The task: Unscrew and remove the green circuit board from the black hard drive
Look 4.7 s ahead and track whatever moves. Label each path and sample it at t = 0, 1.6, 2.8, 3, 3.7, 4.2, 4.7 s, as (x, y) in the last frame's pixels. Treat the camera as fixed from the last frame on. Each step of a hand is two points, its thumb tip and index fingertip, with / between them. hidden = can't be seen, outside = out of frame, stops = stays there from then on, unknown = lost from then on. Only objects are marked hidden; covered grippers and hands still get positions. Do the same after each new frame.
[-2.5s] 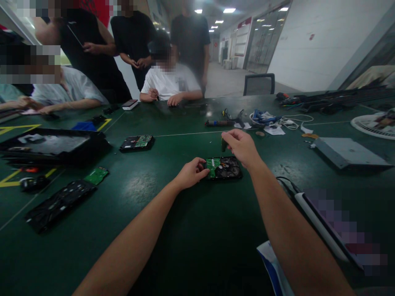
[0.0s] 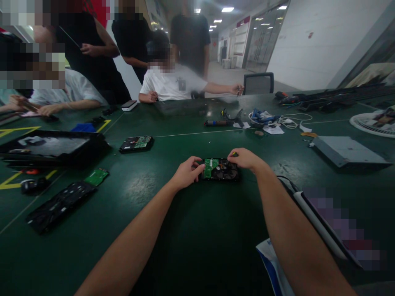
yellow and black screwdriver: (235, 155) (198, 182) (195, 195) hidden hidden hidden (199, 193)
black hard drive: (221, 169) (183, 197) (179, 206) (179, 208) (171, 219) (167, 218) (164, 206)
green circuit board: (211, 168) (174, 182) (174, 188) (174, 190) (178, 198) (173, 199) (168, 197)
black hard drive: (61, 205) (79, 185) (130, 174) (148, 167) (195, 162) (200, 164) (200, 164)
green circuit board: (97, 176) (110, 168) (158, 160) (172, 157) (219, 158) (223, 161) (223, 161)
left hand: (205, 165)/(203, 160) (93, 177)/(90, 170) (158, 165)/(159, 158) (174, 161)/(174, 154) (224, 162)/(222, 157) (183, 167)/(172, 152) (179, 198)/(157, 181)
right hand: (229, 159)/(228, 160) (195, 195)/(187, 177) (197, 206)/(189, 191) (194, 205)/(196, 206) (187, 218)/(202, 220) (190, 231)/(192, 219) (201, 205)/(196, 199)

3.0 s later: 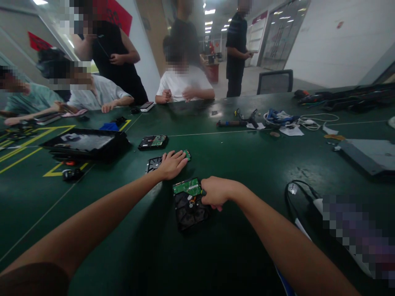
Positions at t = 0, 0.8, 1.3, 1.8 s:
black hard drive: (191, 205) (184, 214) (180, 213) (177, 201)
green circuit board: (187, 187) (191, 195) (186, 195) (181, 193)
black hard drive: (163, 164) (207, 161) (212, 164) (212, 164)
green circuit board: (186, 155) (231, 158) (235, 161) (235, 161)
left hand: (187, 160)/(187, 153) (237, 163)/(234, 158) (196, 165)/(186, 151) (192, 196)/(171, 177)
right hand: (206, 204)/(207, 204) (199, 215)/(214, 219) (202, 228)/(203, 216) (213, 204)/(207, 198)

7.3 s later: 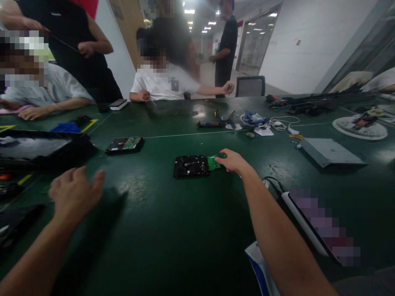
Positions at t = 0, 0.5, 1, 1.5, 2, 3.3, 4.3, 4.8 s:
yellow and black screwdriver: (223, 156) (220, 159) (229, 159) (229, 159) hidden (217, 157) (223, 157) (213, 169)
black hard drive: (191, 166) (190, 167) (192, 167) (196, 172) (190, 170) (186, 169) (185, 170) (182, 169)
green circuit board: (214, 163) (214, 163) (220, 167) (221, 171) (225, 170) (214, 159) (219, 164) (212, 182)
left hand: (117, 170)/(105, 165) (205, 171)/(202, 160) (206, 176)/(204, 163) (210, 179)/(207, 167) (208, 179)/(203, 165) (202, 175)/(203, 165) (204, 178)/(204, 166) (198, 171)/(201, 166)
right hand: (216, 158)/(220, 153) (212, 164)/(217, 154) (220, 168)/(225, 159) (222, 165)/(223, 164) (225, 161)/(225, 163) (215, 159)/(213, 157) (220, 162)/(217, 161) (211, 176)/(209, 174)

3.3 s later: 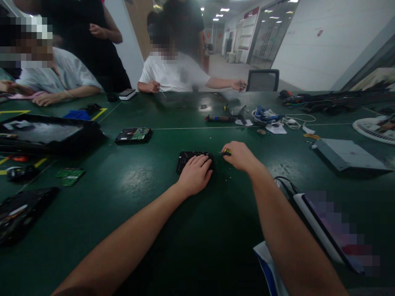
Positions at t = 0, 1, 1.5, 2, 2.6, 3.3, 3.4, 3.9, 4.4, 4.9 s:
yellow and black screwdriver: (227, 153) (235, 154) (224, 165) (221, 153) (245, 140) (219, 153) (218, 156) (220, 155) (222, 152) (235, 152)
green circuit board: (225, 155) (231, 160) (223, 178) (220, 160) (238, 149) (206, 167) stops
left hand: (211, 170)/(213, 160) (214, 173)/(213, 162) (208, 166)/(210, 161) (206, 165)/(209, 159) (195, 163)/(191, 154) (188, 169)/(194, 161) (189, 169)/(195, 162) (190, 171)/(196, 165) (200, 179)/(205, 169) (206, 186)/(210, 171)
right hand: (225, 155)/(223, 153) (231, 158)/(228, 157) (221, 172)/(219, 170) (220, 157)/(219, 154) (237, 142)/(238, 138) (210, 159)/(209, 157) (210, 161)/(210, 159) (212, 159)/(212, 159) (215, 155)/(218, 155) (229, 157)/(229, 157)

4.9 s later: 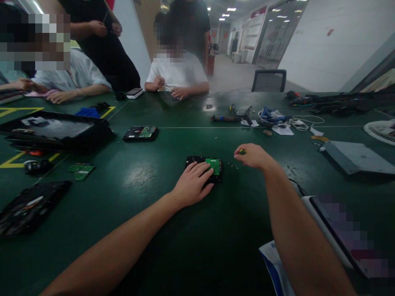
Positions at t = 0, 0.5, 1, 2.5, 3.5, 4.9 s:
yellow and black screwdriver: (241, 152) (241, 159) (232, 158) (241, 159) stops
right hand: (235, 157)/(235, 157) (239, 167)/(239, 167) (226, 163)/(228, 162) (240, 166)/(238, 165) (235, 166)/(235, 165) (236, 162)/(236, 163)

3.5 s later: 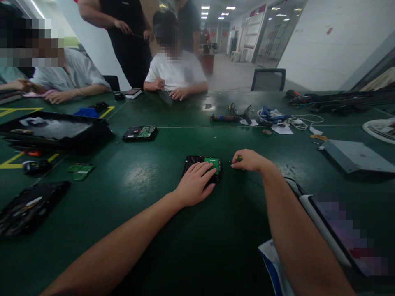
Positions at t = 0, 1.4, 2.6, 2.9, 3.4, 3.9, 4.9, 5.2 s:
yellow and black screwdriver: (238, 159) (239, 156) (240, 154) (238, 153) (236, 155) (234, 155) (216, 161) (218, 162)
black hard drive: (202, 169) (203, 168) (197, 176) (195, 180) (195, 180) (196, 180) (206, 179) (206, 179)
green circuit board: (212, 165) (212, 166) (197, 165) (195, 168) (195, 168) (196, 168) (198, 171) (198, 172)
left hand: (214, 185)/(219, 170) (211, 180)/(212, 169) (203, 175)/(188, 164) (189, 177)/(186, 154) (195, 173)/(195, 159) (196, 173)/(194, 159) (193, 177)/(192, 165) (195, 186)/(200, 162)
right hand: (234, 166)/(234, 164) (235, 161)/(235, 162) (232, 161)/(233, 160) (232, 160)/(231, 160) (230, 161)/(228, 161) (230, 161)/(229, 161) (212, 166)/(210, 166) (214, 167)/(212, 167)

